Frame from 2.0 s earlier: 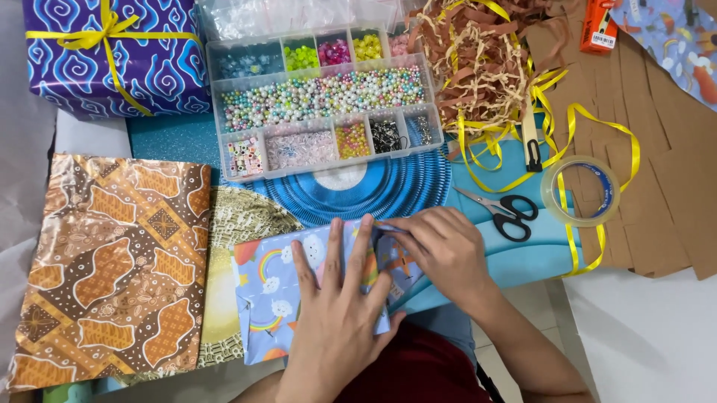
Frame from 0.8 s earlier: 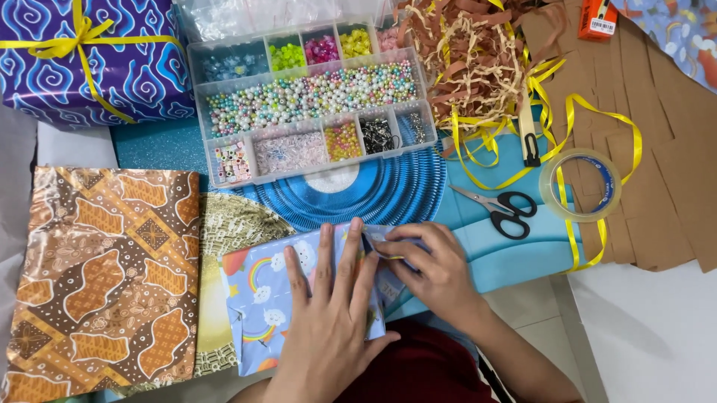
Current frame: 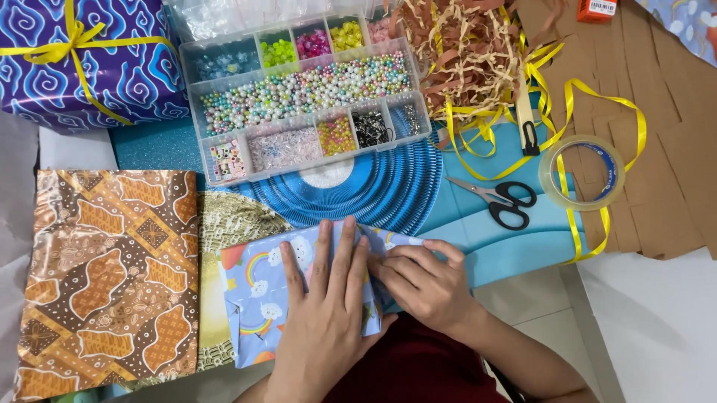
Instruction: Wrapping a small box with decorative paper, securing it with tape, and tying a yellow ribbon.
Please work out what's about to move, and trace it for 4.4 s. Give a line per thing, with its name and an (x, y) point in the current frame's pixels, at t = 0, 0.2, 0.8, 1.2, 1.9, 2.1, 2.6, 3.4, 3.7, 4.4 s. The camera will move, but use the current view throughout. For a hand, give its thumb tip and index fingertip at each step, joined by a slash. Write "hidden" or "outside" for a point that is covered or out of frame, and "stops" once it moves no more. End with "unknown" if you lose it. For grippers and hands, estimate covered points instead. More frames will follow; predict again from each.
small box wrapped in light blue rainbow paper: (300, 293) (307, 277) (285, 264) (300, 252) (314, 240) (316, 240) (310, 242) (323, 232) (326, 237) (338, 229)
left hand: (401, 308)/(364, 238) (393, 324)/(378, 239) (348, 297)/(345, 258) (336, 306)/(355, 268) (334, 313)/(355, 293) (368, 327)/(360, 291) (335, 282)/(344, 234) (373, 297)/(369, 237) (357, 378)/(350, 331) (383, 344)/(379, 307)
right hand: (381, 262)/(375, 263) (391, 267)/(388, 264) (390, 291)/(382, 282) (380, 307)/(379, 296) (378, 285)/(387, 266) (368, 290)/(363, 265) (405, 287)/(406, 276) (384, 305)/(384, 298) (420, 286)/(407, 296) (400, 300)/(389, 298)

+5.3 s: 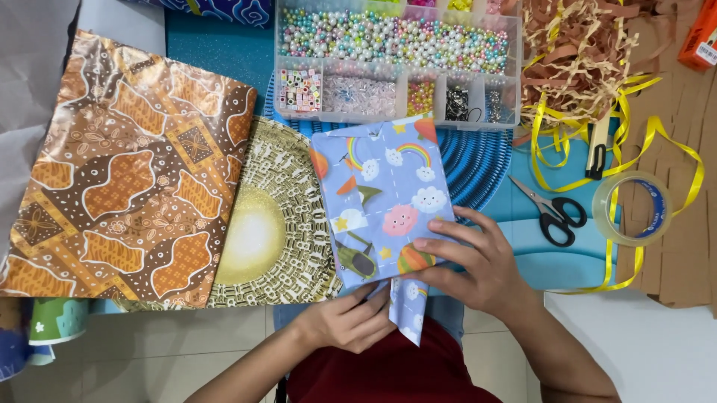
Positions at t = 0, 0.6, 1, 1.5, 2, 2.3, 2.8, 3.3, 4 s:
small box wrapped in light blue rainbow paper: (384, 201) (383, 203) (384, 200) (386, 200) (384, 201) (384, 202) (387, 205) (385, 203) (419, 237)
left hand: (387, 321)/(393, 308) (405, 329)/(394, 321) (375, 339)/(386, 331) (409, 343)/(425, 327) (417, 313)/(430, 285) (427, 317)/(424, 277) (410, 271)/(403, 231) (384, 259)/(402, 232) (422, 355)/(443, 294)
right hand: (402, 278)/(421, 264) (409, 249)/(403, 237) (412, 243)/(401, 236) (406, 249)/(404, 237) (413, 249)/(406, 240) (412, 252)/(406, 241) (411, 271)/(412, 234) (429, 251)/(424, 240) (458, 351)/(438, 332)

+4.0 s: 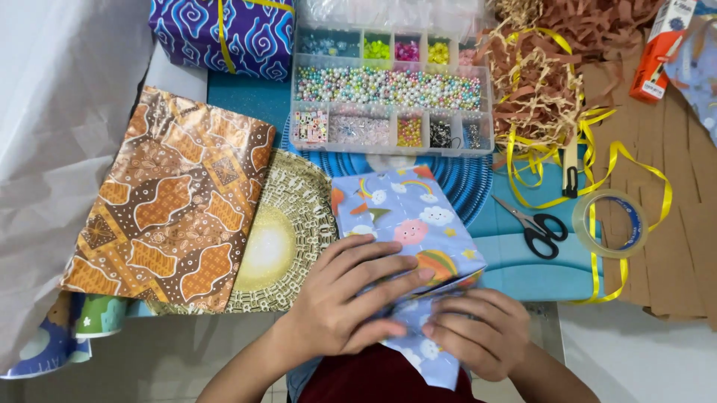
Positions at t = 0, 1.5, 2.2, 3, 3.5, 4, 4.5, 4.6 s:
small box wrapped in light blue rainbow paper: (406, 235) (436, 230) (443, 231) (454, 236) (453, 232) (450, 227) (452, 240) (452, 240)
left hand: (407, 326)/(424, 275) (435, 274)/(420, 250) (422, 268)/(421, 250) (448, 280)/(445, 261) (449, 272)/(445, 249) (447, 271)/(446, 250) (455, 283)/(438, 267) (453, 278)/(444, 266)
right hand: (445, 337)/(428, 323) (477, 269)/(479, 253) (464, 270)/(485, 240) (452, 303)/(474, 265) (456, 291)/(486, 256) (459, 270)/(475, 255) (453, 293)/(483, 270) (457, 303)/(494, 250)

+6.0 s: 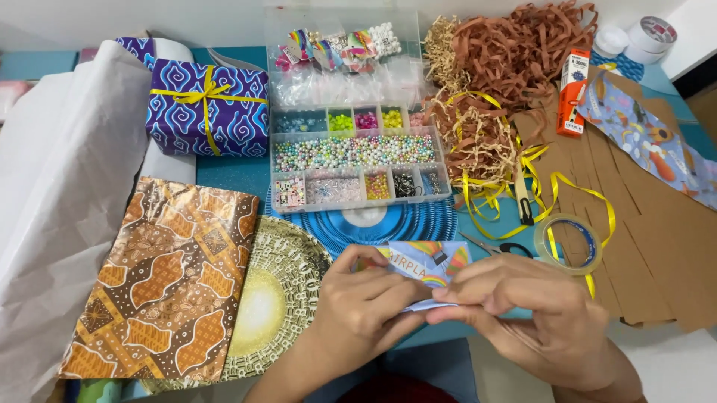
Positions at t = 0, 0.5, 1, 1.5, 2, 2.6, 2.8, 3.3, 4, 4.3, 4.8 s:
small box wrapped in light blue rainbow paper: (414, 276) (422, 277) (411, 272) (403, 272) (401, 265) (404, 269) (407, 274) (387, 271) (386, 256) stops
left hand: (436, 308)/(424, 295) (414, 325)/(399, 303) (393, 316)/(382, 305) (376, 309)/(373, 315) (404, 292)/(373, 282) (393, 275)/(371, 278) (390, 283)/(363, 238) (397, 357)/(379, 331) (378, 319)/(401, 296) (387, 321)/(405, 298) (391, 325)/(403, 301)
right hand: (437, 321)/(477, 315) (442, 324)/(453, 297) (463, 306)/(472, 294) (440, 299)/(455, 289) (439, 288)/(460, 282) (448, 275)/(464, 287) (449, 280)/(460, 244) (440, 321)/(439, 297) (417, 341)/(420, 337) (408, 341)/(402, 335) (406, 328)/(410, 334)

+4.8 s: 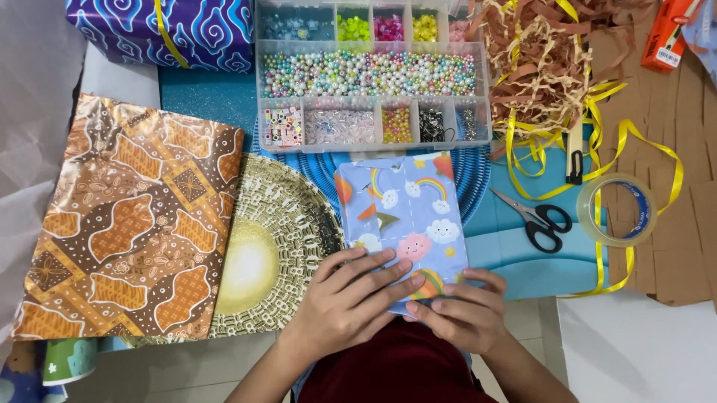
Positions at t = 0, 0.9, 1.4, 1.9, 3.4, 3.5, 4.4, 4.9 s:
roll of clear tape: (617, 209) (617, 209) (617, 209) (617, 209) (450, 282) (449, 283) (430, 266) (438, 307)
left hand: (402, 306)/(418, 279) (411, 298)/(405, 279) (414, 299)/(403, 294) (417, 296)/(413, 295) (508, 373)/(507, 303) (508, 369)/(513, 311) (495, 337)/(514, 347) (513, 386)/(529, 317)
right hand: (415, 300)/(419, 309) (415, 289)/(435, 283) (434, 285)/(450, 279) (452, 297)/(451, 275) (481, 321)/(471, 314) (475, 327)/(467, 312) (507, 346)/(505, 317) (564, 378)/(550, 367)

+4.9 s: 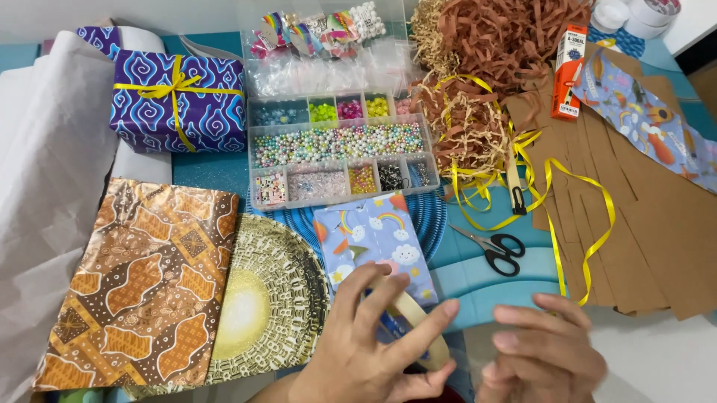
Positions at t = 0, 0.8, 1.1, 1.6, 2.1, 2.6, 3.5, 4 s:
roll of clear tape: (406, 326) (407, 340) (407, 350) (412, 357) (368, 337) (365, 334) (383, 363) (382, 352)
black-handled scissors: (491, 247) (491, 247) (491, 247) (491, 247) (497, 248) (518, 288) (479, 349) (478, 346)
left hand: (449, 367)/(452, 306) (451, 390)/(440, 292) (443, 390)/(435, 279) (430, 395)/(455, 318) (382, 376)/(402, 284) (392, 367)/(405, 287) outside/(441, 324) outside/(428, 304)
right hand: (491, 357)/(486, 354) (448, 319)/(443, 293) (446, 327)/(444, 323) (453, 316)/(493, 290) (501, 264)/(500, 236) (523, 319)/(519, 280) (481, 400)/(468, 337) (495, 343)/(470, 337)

